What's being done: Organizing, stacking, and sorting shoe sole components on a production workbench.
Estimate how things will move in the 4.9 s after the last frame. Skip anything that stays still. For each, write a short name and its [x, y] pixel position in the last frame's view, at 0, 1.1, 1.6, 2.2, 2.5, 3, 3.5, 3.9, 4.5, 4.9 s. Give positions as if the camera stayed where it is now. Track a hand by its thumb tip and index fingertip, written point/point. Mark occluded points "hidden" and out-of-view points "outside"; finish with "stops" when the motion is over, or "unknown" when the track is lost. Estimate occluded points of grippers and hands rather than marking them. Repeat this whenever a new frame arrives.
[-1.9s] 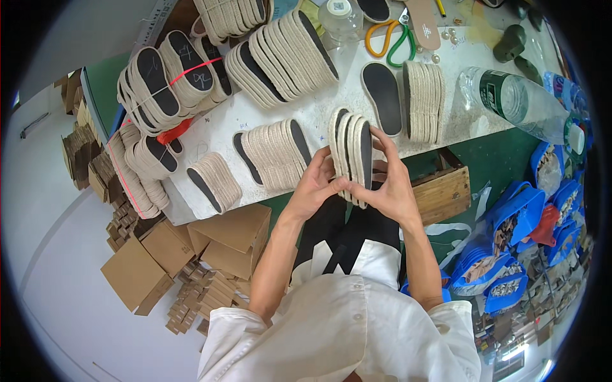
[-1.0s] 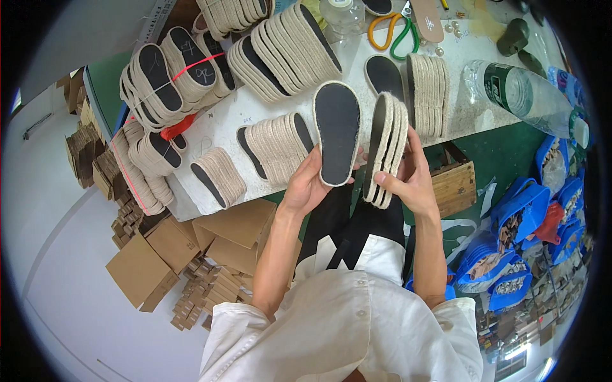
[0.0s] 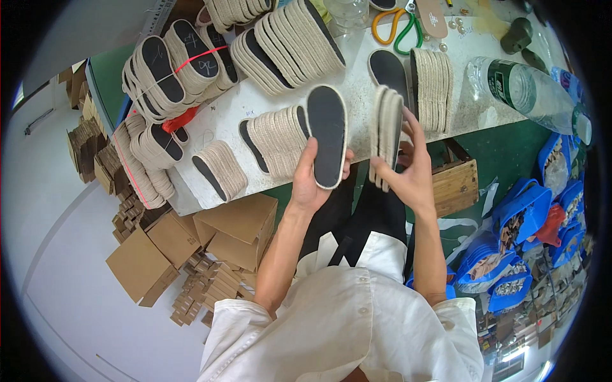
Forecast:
black sole with jute edge: [327, 136] [341, 136] [347, 127] [363, 140] [353, 142] [319, 135] [317, 136] [317, 136] hidden hidden
thin stack of three jute soles: [386, 137] [375, 126] [375, 126] [375, 126] [375, 126] [375, 126] [356, 111] [358, 110] [325, 135] [323, 137]
long row of jute soles: [277, 141] [277, 141] [277, 141] [277, 141] [277, 141] [277, 141] [277, 141] [277, 141] [288, 142] [299, 140]
left hand: [313, 141]/[338, 137] [328, 145]/[342, 133] [339, 135]/[349, 127] [357, 150]/[363, 136] [353, 156]/[349, 145] [319, 159]/[316, 135] [327, 164]/[320, 140] [325, 166]/[317, 143] [265, 152]/[250, 147] [278, 154]/[268, 142]
right hand: [377, 160]/[402, 110] [357, 157]/[356, 152] [357, 162]/[357, 151] [386, 140]/[376, 145] [366, 147]/[362, 137] [345, 141]/[350, 121] [361, 130]/[374, 102] [363, 130]/[374, 100] [334, 151]/[346, 119] [331, 154]/[350, 118]

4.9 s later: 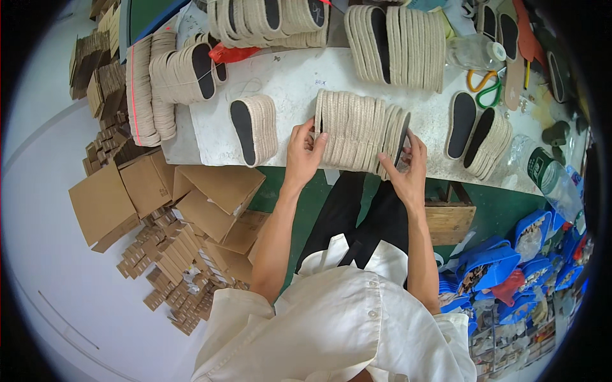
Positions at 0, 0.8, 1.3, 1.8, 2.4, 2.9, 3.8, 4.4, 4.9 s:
thin stack of three jute soles: [395, 141] [393, 137] [393, 136] [395, 137] [394, 137] [394, 137] [398, 138] [397, 138] [382, 133]
left hand: [322, 135]/[312, 119] [331, 136]/[318, 115] [333, 136]/[317, 114] [342, 132]/[315, 109] [356, 135]/[309, 106] [358, 137]/[308, 105] [356, 150]/[318, 99] [358, 149]/[320, 98] [366, 148]/[321, 100]
right hand: [380, 157]/[407, 131] [358, 157]/[411, 127] [358, 155]/[410, 126] [356, 156]/[410, 126] [360, 163]/[409, 127] [360, 163]/[408, 127] [363, 161]/[408, 125] [363, 161]/[408, 125] [353, 159]/[394, 124]

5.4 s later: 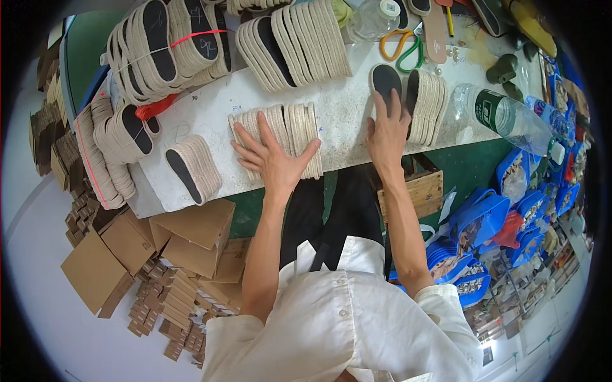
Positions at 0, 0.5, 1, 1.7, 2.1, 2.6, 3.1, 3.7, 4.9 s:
black sole with jute edge: [387, 97] [326, 136] [313, 141] [313, 141] hidden hidden hidden hidden hidden
stack of jute soles, one marked 25: [427, 107] [427, 107] [427, 107] [404, 133] [360, 141] [365, 160] [365, 168] [379, 171] [369, 176]
small bunch of jute soles: hidden hidden hidden hidden hidden [352, 162] [351, 173] [335, 176] [326, 181]
left hand: [317, 146]/[256, 116] [317, 146]/[256, 116] [318, 148]/[251, 119] [252, 145]/[211, 134] [370, 168]/[317, 109] [363, 177]/[335, 118] [359, 185]/[338, 124] [330, 184]/[318, 116] [325, 174]/[314, 123]
right hand: [374, 124]/[379, 94] [327, 161]/[330, 136] [377, 139]/[401, 115] [397, 155]/[409, 127] [355, 179]/[388, 134] [355, 197]/[382, 130] [357, 202]/[375, 140] [378, 201]/[374, 154] [363, 207]/[366, 158]

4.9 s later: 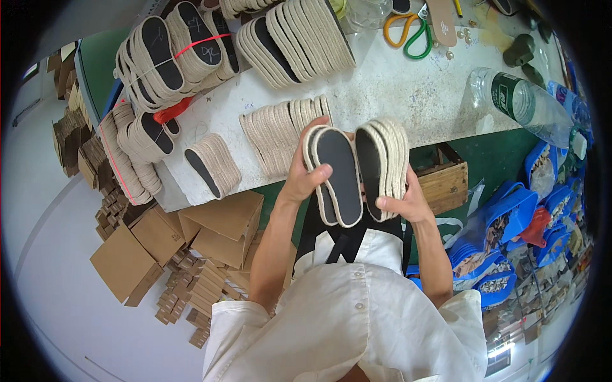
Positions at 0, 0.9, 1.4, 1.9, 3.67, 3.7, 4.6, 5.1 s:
stack of jute soles, one marked 25: [382, 169] [407, 154] [392, 159] [384, 160] [347, 167] [347, 166] [337, 168] [330, 174]
small bunch of jute soles: [335, 176] [335, 126] [350, 122] stops
glossy black sole with jute edge: hidden hidden hidden hidden [371, 163] [371, 162] [395, 151] [418, 150]
left hand: [332, 168]/[324, 117] [348, 124]/[340, 94] [389, 167]/[372, 109] [374, 162]/[361, 110] [343, 161]/[341, 119] [342, 161]/[340, 119] [311, 154]/[324, 114] [300, 161]/[315, 121]
right hand: [375, 201]/[381, 150] [400, 174]/[403, 142] [377, 190]/[398, 138] [377, 192]/[395, 139] [357, 191]/[377, 141] [355, 192]/[375, 142] [404, 151]/[392, 135] [412, 152]/[372, 140]

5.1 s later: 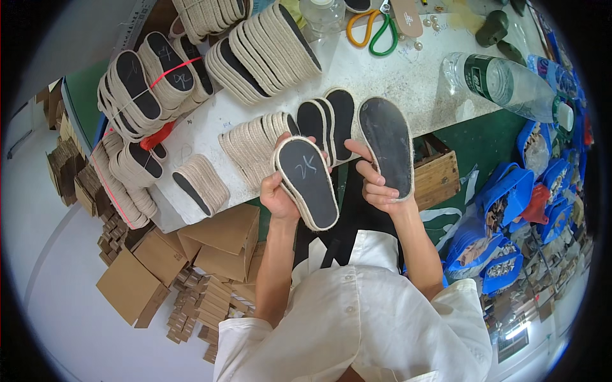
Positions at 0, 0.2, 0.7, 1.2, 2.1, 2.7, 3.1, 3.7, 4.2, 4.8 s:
stack of jute soles, one marked 25: [307, 182] [289, 191] [232, 244] [225, 266] [246, 222] [372, 150] [427, 107] [431, 90] stops
glossy black sole with jute edge: [387, 148] [352, 155] [227, 195] [186, 200] stops
pair of black jute-edged soles: hidden hidden hidden hidden outside outside outside outside [410, 15] [372, 147]
left hand: [275, 175]/[286, 133] [267, 182]/[276, 139] [222, 243]/[222, 211] [224, 265]/[219, 241] [248, 220]/[233, 190] [368, 156]/[337, 113] [437, 4]/outside outside [381, 13]/[411, 30] [346, 101]/[365, 92]
right hand: [386, 149]/[344, 143] [372, 148]/[334, 144] [242, 209]/[242, 164] [204, 198]/[206, 181] [273, 248]/[263, 198] [353, 199]/[367, 137] [414, 137]/[432, 101] [410, 129]/[406, 101] [414, 128]/[435, 97] [389, 172]/[372, 148]

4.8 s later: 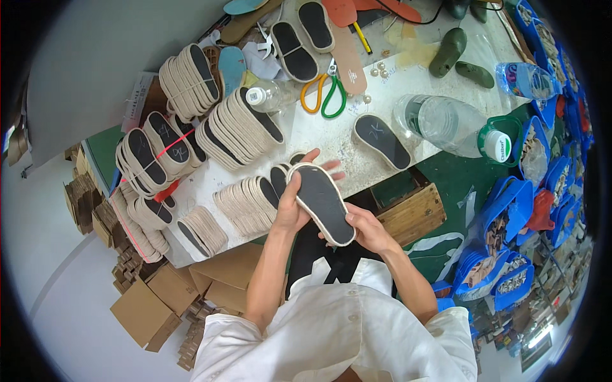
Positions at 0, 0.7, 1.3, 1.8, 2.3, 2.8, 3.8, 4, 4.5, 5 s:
pair of black jute-edged soles: [321, 203] [330, 208] [338, 205] [341, 199] [342, 209] [343, 213] [298, 210] [309, 198] [328, 200] [382, 160]
left hand: [293, 171]/[318, 155] [340, 220]/[323, 171] [345, 199]/[329, 164] [352, 240]/[329, 173] [346, 251]/[335, 186] [342, 258]/[339, 192] [288, 219]/[311, 210] [298, 209]/[315, 194] [321, 216]/[323, 191] [338, 199]/[334, 174]
right hand: [342, 221]/[331, 200] [337, 239]/[340, 199] [343, 232]/[343, 201] [341, 228]/[339, 198] [340, 240]/[338, 208] [340, 245]/[338, 218] [377, 253]/[369, 215] [349, 236]/[359, 197] [324, 229]/[342, 189] [375, 184]/[395, 156]

